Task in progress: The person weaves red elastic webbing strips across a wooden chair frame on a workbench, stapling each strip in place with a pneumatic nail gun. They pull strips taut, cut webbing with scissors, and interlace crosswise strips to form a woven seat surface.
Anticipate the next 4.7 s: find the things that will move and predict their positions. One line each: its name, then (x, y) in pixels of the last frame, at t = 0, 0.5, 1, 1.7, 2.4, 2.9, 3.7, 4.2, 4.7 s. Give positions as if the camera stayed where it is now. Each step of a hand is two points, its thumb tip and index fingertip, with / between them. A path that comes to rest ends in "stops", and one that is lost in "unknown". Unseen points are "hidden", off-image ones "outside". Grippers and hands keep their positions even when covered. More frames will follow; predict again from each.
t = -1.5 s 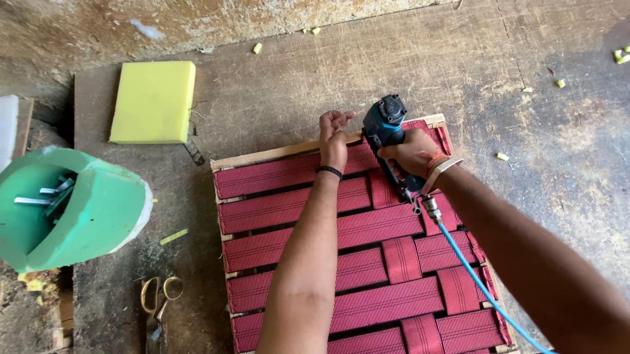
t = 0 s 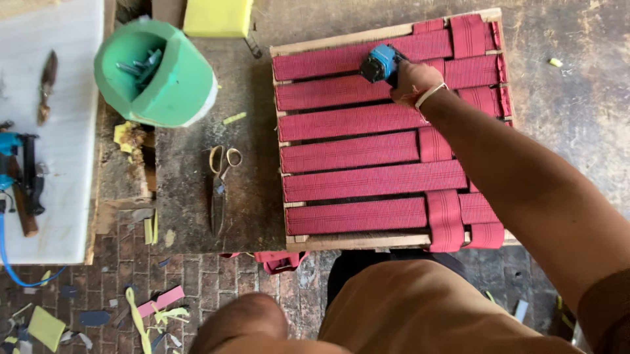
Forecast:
blue pneumatic nail gun: (386, 67) (399, 100) (462, 151) (568, 159) (574, 168) stops
long red webbing strip: (485, 232) (485, 232) (485, 232) (485, 232) (450, 221) (464, 230) (452, 207) (454, 210) (454, 219)
right hand: (397, 93)/(406, 81) (399, 123)/(390, 86) (454, 172)/(451, 138) (538, 172)/(548, 140) (456, 234)/(453, 227) (471, 233)/(463, 231) (492, 275)/(504, 254) (489, 230)/(464, 176) (491, 227)/(462, 175)

